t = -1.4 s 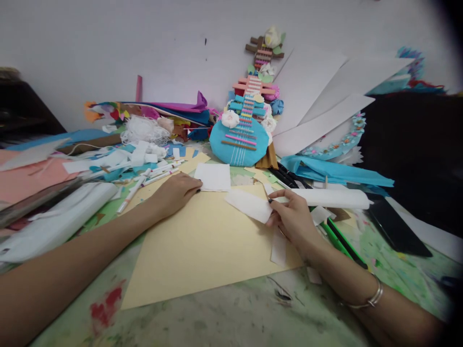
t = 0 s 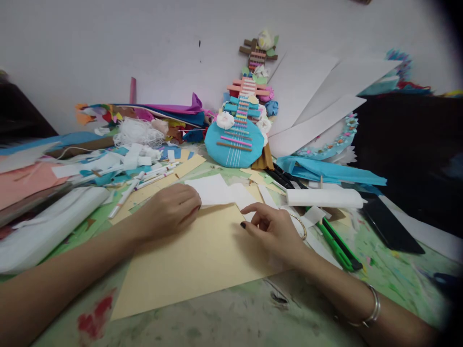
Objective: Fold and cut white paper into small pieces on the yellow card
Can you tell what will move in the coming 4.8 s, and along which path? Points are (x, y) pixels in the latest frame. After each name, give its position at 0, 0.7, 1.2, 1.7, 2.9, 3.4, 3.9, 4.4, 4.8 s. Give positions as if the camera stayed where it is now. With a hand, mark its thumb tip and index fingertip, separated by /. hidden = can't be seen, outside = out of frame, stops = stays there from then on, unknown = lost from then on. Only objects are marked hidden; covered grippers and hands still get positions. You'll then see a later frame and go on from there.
white paper sheet: hidden hidden hidden hidden (220, 214) (214, 242) (216, 249) (227, 242) (230, 251)
white paper sheet: (210, 191) (217, 218) (214, 219) (217, 217) (223, 237) (197, 194) (192, 198) stops
left hand: (197, 207)/(198, 210) (199, 231)/(205, 235) (203, 213)/(203, 217) (201, 208)/(202, 212) (221, 235)/(232, 237) (187, 187)/(187, 192) (200, 212)/(203, 205) (210, 260)/(209, 267) (227, 294)/(215, 283)
right hand: (248, 226)/(242, 218) (242, 233)/(232, 232) (247, 228)/(237, 232) (250, 228)/(242, 233) (244, 238)/(239, 241) (247, 257)/(236, 262) (241, 266)/(234, 269) (247, 238)/(247, 243) (248, 261)/(242, 266)

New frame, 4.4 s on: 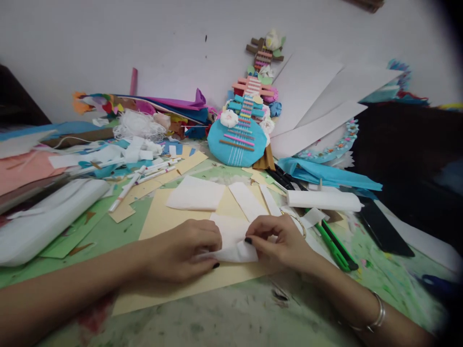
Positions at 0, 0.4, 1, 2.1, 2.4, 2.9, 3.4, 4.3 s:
white paper sheet: (231, 239) (233, 249) (261, 199) (256, 197) (254, 196) (256, 195) (257, 194) (236, 247)
white paper sheet: (196, 195) (196, 195) (193, 179) (190, 179) (190, 179) (190, 187) stops
left hand: (214, 257)/(213, 263) (232, 290)/(218, 279) (209, 213)/(206, 192) (210, 214)/(208, 192) (212, 214)/(212, 193) (228, 241)/(246, 209) (228, 229)/(241, 208) (222, 259)/(220, 270)
right hand: (251, 237)/(250, 241) (251, 259)/(245, 264) (275, 204)/(267, 189) unknown

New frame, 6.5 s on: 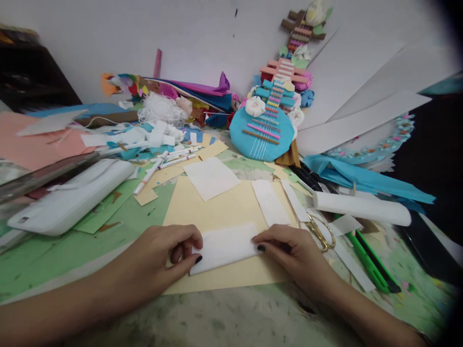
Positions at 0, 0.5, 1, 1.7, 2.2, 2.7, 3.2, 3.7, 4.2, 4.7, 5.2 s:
white paper sheet: (225, 247) (225, 246) (225, 244) (226, 242) (225, 240) (225, 238) (226, 237) (232, 238) (234, 239) (233, 236) (233, 240)
right hand: (264, 244)/(253, 245) (263, 242)/(251, 240) (261, 245)/(252, 242) (263, 245)/(250, 243) (262, 244)/(250, 243) (262, 245)/(250, 243) (262, 243)/(251, 241) (267, 240)/(254, 239) (276, 238)/(262, 232) (233, 288)/(229, 248) (239, 285)/(247, 260)

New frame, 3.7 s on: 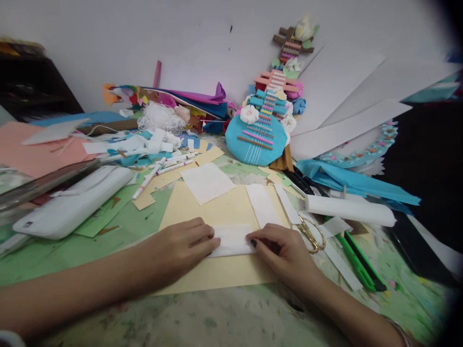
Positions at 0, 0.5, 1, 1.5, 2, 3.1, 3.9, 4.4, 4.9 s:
white paper sheet: (226, 240) (227, 241) (227, 238) (227, 242) (221, 238) (222, 243) (237, 237) (251, 272) (250, 259)
left hand: (209, 250)/(219, 248) (212, 291)/(219, 249) (213, 298)/(224, 255) (199, 295)/(218, 258) (198, 292)/(221, 256) (200, 263)/(208, 259) (225, 244)/(217, 249) (255, 259)/(242, 265) (246, 242)/(241, 248)
right hand: (259, 242)/(247, 241) (266, 239)/(254, 234) (226, 288)/(223, 250) (231, 284)/(240, 262) (225, 293)/(224, 248) (247, 262)/(238, 250) (256, 247)/(247, 240) (261, 248)/(259, 248) (260, 240)/(257, 240)

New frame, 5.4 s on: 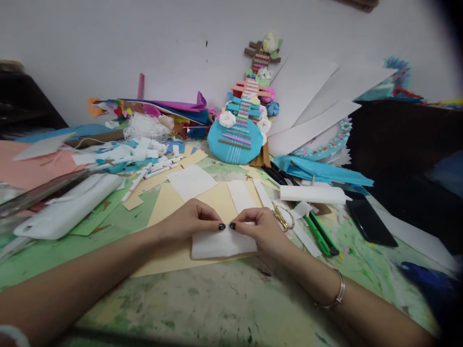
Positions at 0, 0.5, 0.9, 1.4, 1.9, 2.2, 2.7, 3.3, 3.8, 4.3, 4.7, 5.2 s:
white paper sheet: (224, 243) (215, 239) (215, 236) (223, 248) (230, 233) (242, 204) (245, 190) (243, 194) (245, 191) stops
white paper sheet: (192, 182) (192, 182) (192, 182) (192, 182) (192, 182) (192, 182) (193, 179) (206, 189) (225, 205) (227, 210) stops
left hand: (225, 226)/(223, 230) (215, 225)/(214, 228) (216, 222)/(215, 225) (219, 234)/(218, 238) (206, 225)/(206, 229) (199, 202)/(199, 205) (195, 194)/(198, 196) (209, 209)/(215, 208) (220, 230)/(230, 232) (213, 209)/(219, 200) (212, 193)/(211, 193) (215, 192)/(209, 193)
right hand: (233, 226)/(231, 228) (244, 225)/(242, 225) (241, 213)/(235, 210) (234, 232)/(233, 236) (240, 225)/(241, 228) (257, 199)/(255, 202) (236, 216)/(229, 210) (252, 201)/(247, 188) (252, 210)/(248, 200) (258, 205)/(251, 198) stops

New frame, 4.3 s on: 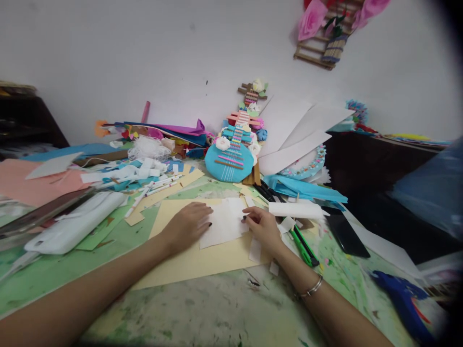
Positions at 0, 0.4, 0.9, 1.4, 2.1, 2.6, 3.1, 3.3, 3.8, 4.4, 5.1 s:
white paper sheet: (221, 225) (222, 228) (221, 225) (218, 219) (214, 225) (206, 241) (201, 240) (201, 238) (201, 233) (202, 228) (204, 221)
left hand: (209, 224)/(214, 215) (208, 209)/(207, 209) (210, 208)/(205, 209) (209, 204)/(207, 202) (205, 208)/(202, 202) (190, 247)/(189, 243) (184, 263)/(192, 259) (185, 255)/(186, 259) (190, 238)/(182, 246) (188, 238)/(180, 245) (185, 246)/(182, 246)
right hand: (248, 220)/(243, 213) (250, 217)/(245, 213) (250, 219)/(244, 214) (250, 220)/(244, 215) (241, 227)/(235, 222) (222, 253)/(217, 258) (221, 253)/(215, 254) (223, 252)/(218, 240) (228, 238)/(229, 231) (231, 238)/(228, 239) (234, 228)/(229, 228)

